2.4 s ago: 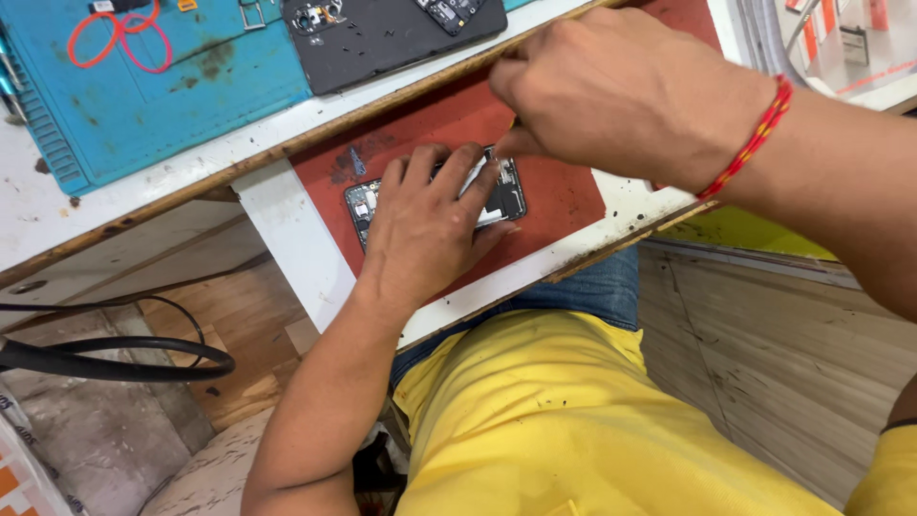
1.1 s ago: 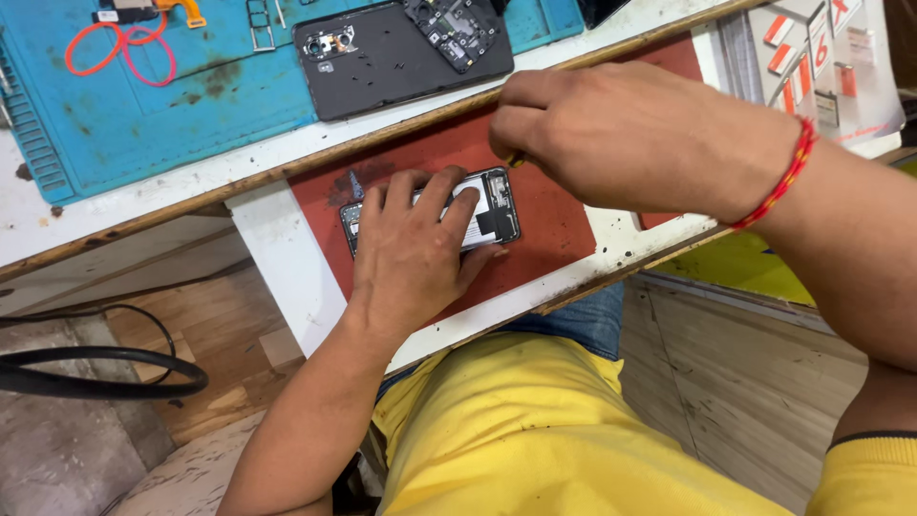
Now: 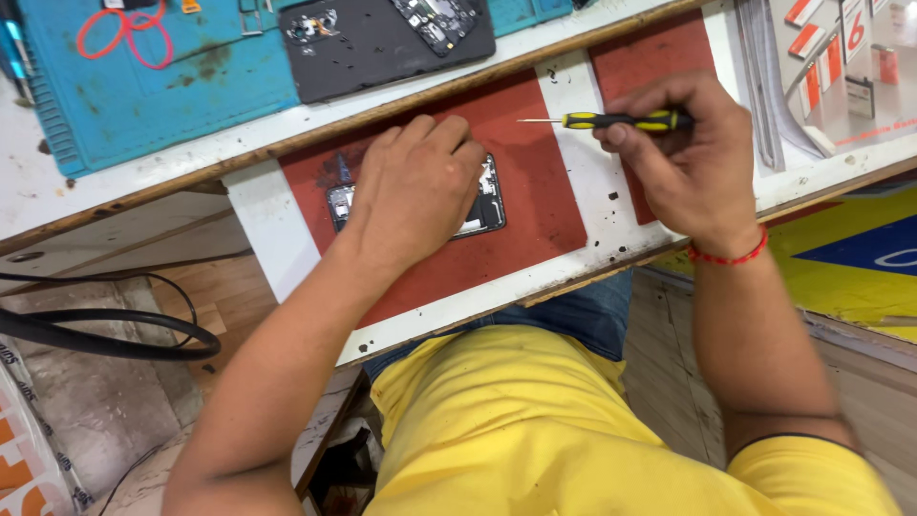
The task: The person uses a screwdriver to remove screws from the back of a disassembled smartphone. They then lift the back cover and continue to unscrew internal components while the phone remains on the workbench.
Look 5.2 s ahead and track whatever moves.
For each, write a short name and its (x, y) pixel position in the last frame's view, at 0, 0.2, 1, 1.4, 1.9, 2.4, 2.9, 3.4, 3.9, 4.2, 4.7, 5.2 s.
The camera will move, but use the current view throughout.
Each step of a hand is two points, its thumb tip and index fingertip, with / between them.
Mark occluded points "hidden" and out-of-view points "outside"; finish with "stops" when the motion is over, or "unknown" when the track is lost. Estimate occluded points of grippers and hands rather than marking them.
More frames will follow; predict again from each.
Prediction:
yellow and black screwdriver: (609, 122) (623, 161) (613, 161) (615, 163) (643, 151) (543, 154) (510, 179) (504, 168) (500, 181) (522, 169) (506, 172) (525, 151)
left hand: (473, 168)/(463, 174) (474, 161)/(466, 165) (456, 158)/(448, 144) (465, 149)/(453, 155) (392, 116)/(370, 119) (472, 253)/(451, 186) (472, 251)/(448, 190) (469, 252)/(447, 188) (471, 257)/(448, 193) (470, 253)/(445, 188) (453, 232)/(452, 185) (474, 233)/(459, 179)
right hand: (613, 127)/(634, 114) (631, 165)/(652, 153) (619, 172)/(637, 165) (620, 170)/(638, 163) (659, 149)/(703, 138) (535, 148)/(596, 127) (496, 194)/(526, 164) (494, 183)/(538, 153) (482, 195)/(530, 157) (506, 184)/(551, 147) (490, 180)/(539, 154) (530, 163)/(532, 143)

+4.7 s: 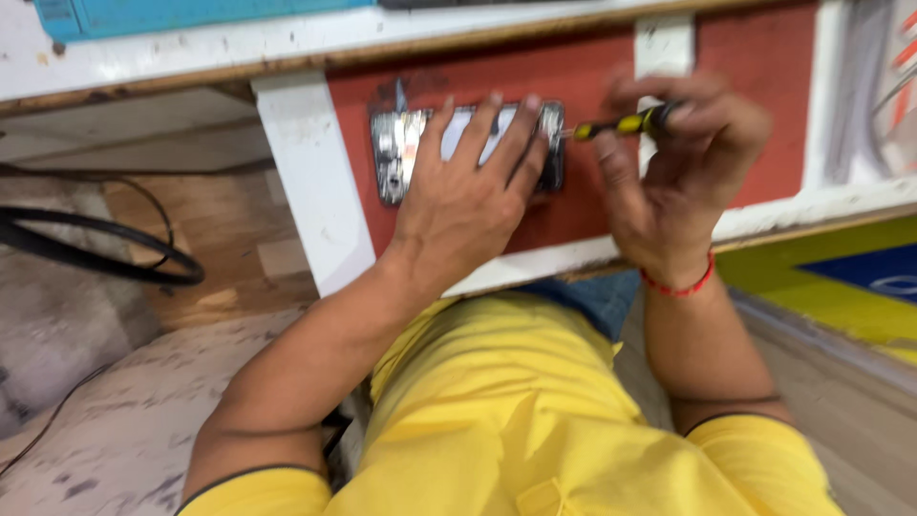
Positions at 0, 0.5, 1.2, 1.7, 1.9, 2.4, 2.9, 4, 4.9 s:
yellow and black screwdriver: (623, 126) (648, 107) (618, 92) (603, 95) (607, 96) (636, 84) (724, 118) (742, 139) (653, 152)
left hand: (521, 185)/(533, 132) (538, 191)/(540, 128) (542, 183)/(539, 119) (543, 179)/(546, 112) (548, 176)/(549, 110) (555, 169)/(551, 105) (555, 122)/(557, 119) (518, 46)/(501, 32) (539, 182)/(540, 122)
right hand: (593, 133)/(681, 111) (644, 122)/(664, 99) (614, 106)/(636, 79) (615, 109)/(617, 83) (608, 92)/(610, 72) (636, 99)/(634, 77) (728, 131)/(763, 114) (742, 144)/(778, 141) (647, 154)/(679, 152)

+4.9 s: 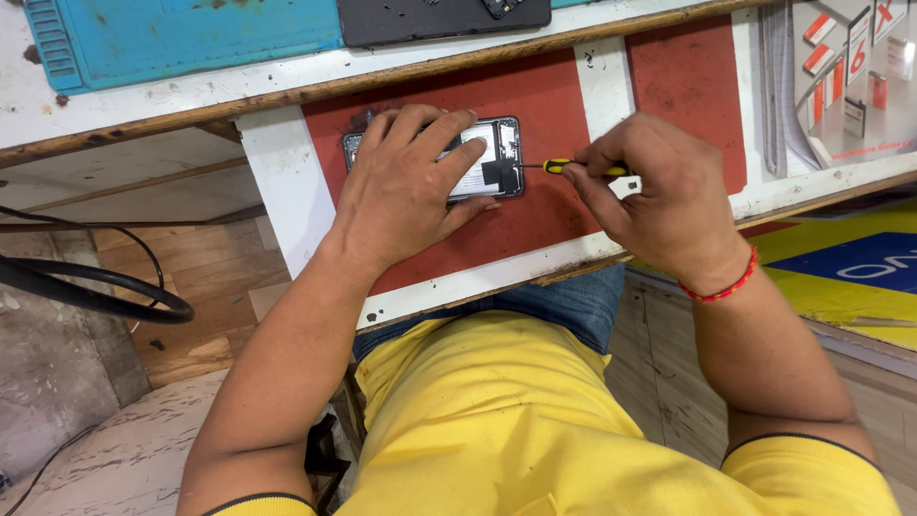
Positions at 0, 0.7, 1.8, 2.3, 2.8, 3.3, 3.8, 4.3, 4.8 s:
yellow and black screwdriver: (576, 168) (516, 149) (526, 123) (521, 156) (530, 139) (612, 105) (655, 133) (651, 136) (600, 147)
left hand: (483, 205)/(477, 150) (473, 207)/(466, 152) (473, 204)/(465, 146) (478, 205)/(470, 147) (483, 209)/(477, 153) (506, 162)/(503, 160) (508, 166)/(502, 151) (421, 21)/(413, 12) (506, 202)/(492, 142)
right hand: (572, 170)/(596, 166) (536, 146)/(544, 135) (528, 141)/(524, 122) (531, 152)/(526, 129) (527, 144)/(525, 123) (620, 111)/(625, 105) (654, 144)/(679, 149) (652, 142)/(679, 143) (591, 149)/(623, 150)

